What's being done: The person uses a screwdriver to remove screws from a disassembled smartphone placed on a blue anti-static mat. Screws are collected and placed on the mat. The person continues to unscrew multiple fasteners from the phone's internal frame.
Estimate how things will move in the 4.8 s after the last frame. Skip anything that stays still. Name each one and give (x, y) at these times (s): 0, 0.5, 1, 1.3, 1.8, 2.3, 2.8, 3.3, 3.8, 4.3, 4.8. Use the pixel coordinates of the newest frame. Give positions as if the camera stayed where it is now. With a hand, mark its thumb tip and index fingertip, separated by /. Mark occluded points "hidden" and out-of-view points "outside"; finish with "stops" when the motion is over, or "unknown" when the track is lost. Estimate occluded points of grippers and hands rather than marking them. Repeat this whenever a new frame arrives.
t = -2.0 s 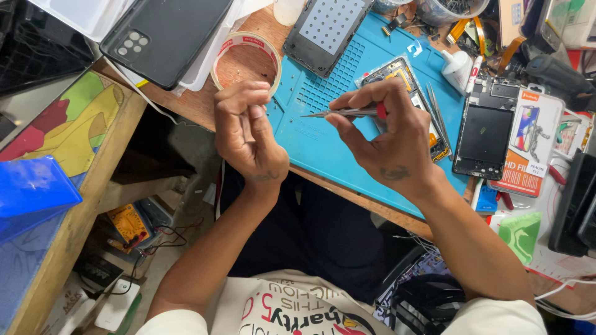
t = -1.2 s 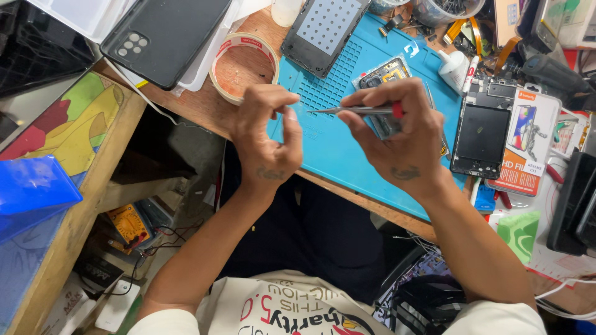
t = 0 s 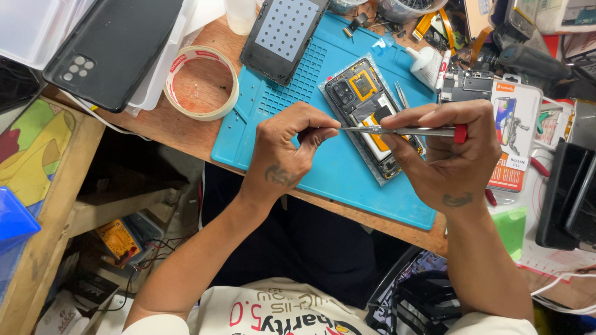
silver precision screwdriver with red cap: (410, 131) (405, 122) (394, 107) (389, 104) (373, 94) (370, 92) (382, 94) (372, 96) (365, 95) (287, 97) (273, 95)
left hand: (336, 131)/(336, 125) (339, 135)/(342, 118) (321, 129)/(330, 85) (319, 131)/(329, 87) (321, 132)/(330, 90) (346, 138)/(320, 64) (363, 146)/(331, 61) (361, 148)/(330, 65) (361, 144)/(328, 63) (237, 135)/(236, 125) (237, 142)/(237, 133)
right hand: (389, 136)/(430, 117) (382, 124)/(424, 94) (371, 109)/(405, 90) (367, 107)/(398, 87) (359, 100)/(372, 65) (350, 84)/(360, 64) (350, 90)/(367, 76) (349, 89)/(364, 78) (339, 99)/(369, 87) (269, 101)/(298, 91) (257, 98)/(281, 86)

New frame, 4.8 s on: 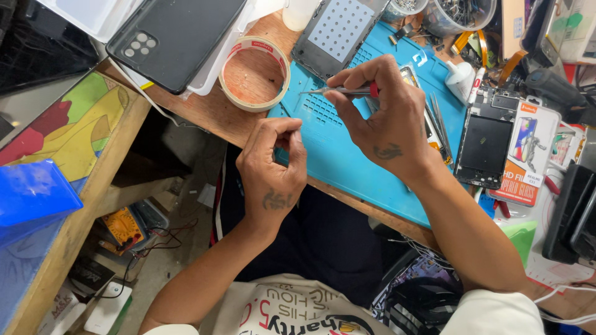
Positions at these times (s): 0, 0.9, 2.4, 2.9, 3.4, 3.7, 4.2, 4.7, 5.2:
silver precision screwdriver with red cap: (346, 91) (444, 122) (450, 125) (485, 98) (476, 95) (463, 90) (470, 94) (470, 88) (464, 94)
left hand: (298, 133)/(300, 124) (371, 129)/(368, 117) (372, 138)/(374, 108) (403, 165)/(412, 140) stops
right hand: (327, 92)/(356, 83) (424, 124)/(465, 114) (431, 125)/(472, 107) (465, 95)/(499, 83) (455, 96)/(489, 81) (456, 82)/(483, 61) (453, 98)/(474, 89) (458, 84)/(481, 65) (464, 69)/(477, 70)

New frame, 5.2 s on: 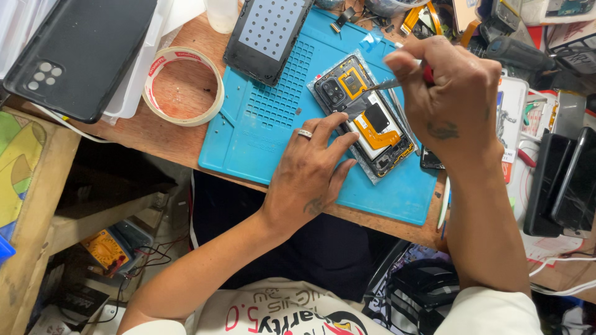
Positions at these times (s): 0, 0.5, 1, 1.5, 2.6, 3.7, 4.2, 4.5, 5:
silver precision screwdriver with red cap: (398, 81) (402, 74) (398, 78) (307, 126) (246, 136) (385, 127) (374, 147) (385, 147) (383, 151)
left hand: (353, 165)/(354, 135) (353, 165)/(354, 135) (353, 167)/(354, 136) (288, 190)/(287, 186) (262, 187)/(261, 177) (308, 150)/(306, 142) (315, 154)/(309, 151) (315, 154)/(311, 149) (316, 157)/(311, 154)
right hand: (393, 53)/(406, 52) (391, 63)/(405, 51) (378, 73)/(405, 66) (296, 131)/(316, 119) (240, 140)/(255, 130) (372, 129)/(406, 109) (353, 150)/(381, 127) (369, 150)/(404, 124) (363, 157)/(398, 131)

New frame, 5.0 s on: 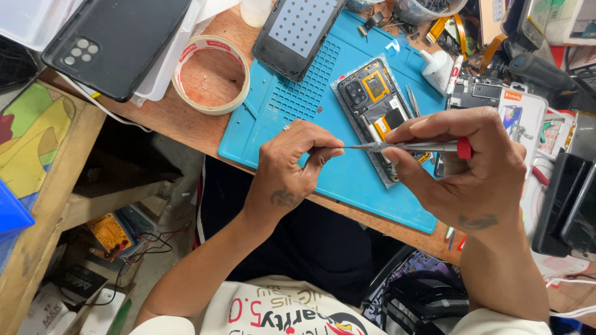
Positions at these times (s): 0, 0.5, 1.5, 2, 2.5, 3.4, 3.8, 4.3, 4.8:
silver precision screwdriver with red cap: (412, 146) (407, 148) (446, 83) (437, 76) (437, 78) (439, 74) (435, 78) (326, 110) (295, 88)
left hand: (340, 150)/(336, 146) (347, 155)/(345, 135) (350, 159)/(350, 135) (350, 159)/(352, 136) (352, 161)/(354, 137) (353, 167)/(370, 138) (352, 167)/(368, 136) (290, 181)/(299, 175) (279, 173)/(286, 162)
right hand: (391, 151)/(429, 127) (389, 150)/(421, 125) (429, 84)/(456, 67) (433, 74)/(450, 48) (429, 60)/(447, 56) (416, 74)/(451, 58) (415, 78)/(450, 72) (315, 114)/(343, 105) (284, 91)/(310, 85)

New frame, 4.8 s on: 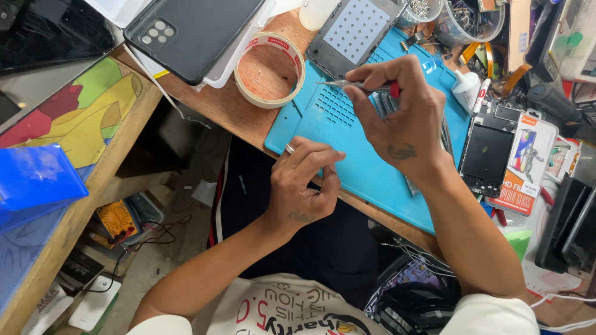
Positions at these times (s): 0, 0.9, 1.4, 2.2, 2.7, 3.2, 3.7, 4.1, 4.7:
silver precision screwdriver with red cap: (361, 86) (488, 131) (484, 133) (478, 136) (489, 97) (491, 76) (485, 69) (477, 55) (478, 54)
left hand: (327, 165)/(339, 154) (399, 136)/(403, 126) (399, 138)/(397, 132) (401, 148)/(403, 119) (395, 159)/(409, 140) (396, 160)/(408, 141) stops
right hand: (349, 88)/(377, 84) (467, 130)/(512, 121) (461, 131)/(509, 125) (457, 135)/(499, 122) (473, 93)/(506, 85) (476, 74)/(506, 64) (469, 66)/(498, 58) (477, 40)/(484, 32) (481, 41)/(485, 29)

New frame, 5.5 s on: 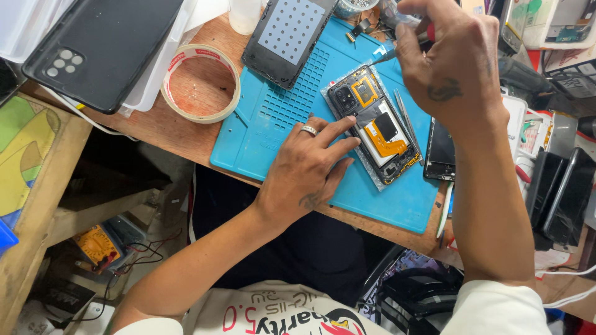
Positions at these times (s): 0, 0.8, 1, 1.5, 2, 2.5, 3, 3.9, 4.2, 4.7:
silver precision screwdriver with red cap: (407, 47) (401, 44) (404, 41) (283, 93) (309, 89) (378, 120) (382, 119) (420, 66) (414, 66) (389, 49)
left hand: (348, 163)/(354, 143) (345, 164)/(351, 143) (343, 161)/(351, 138) (327, 161)/(325, 160) (319, 152)/(315, 147) (315, 134)/(306, 116) (311, 132)/(308, 126) (349, 167)/(358, 131) stops
right hand: (405, 25)/(405, 12) (387, 44)/(405, 28) (388, 44)/(410, 30) (273, 96)/(289, 85) (297, 93)/(319, 87) (367, 124)/(398, 110) (367, 123)/(396, 108) (404, 63)/(427, 52) (397, 65)/(420, 54) (364, 41)/(390, 9)

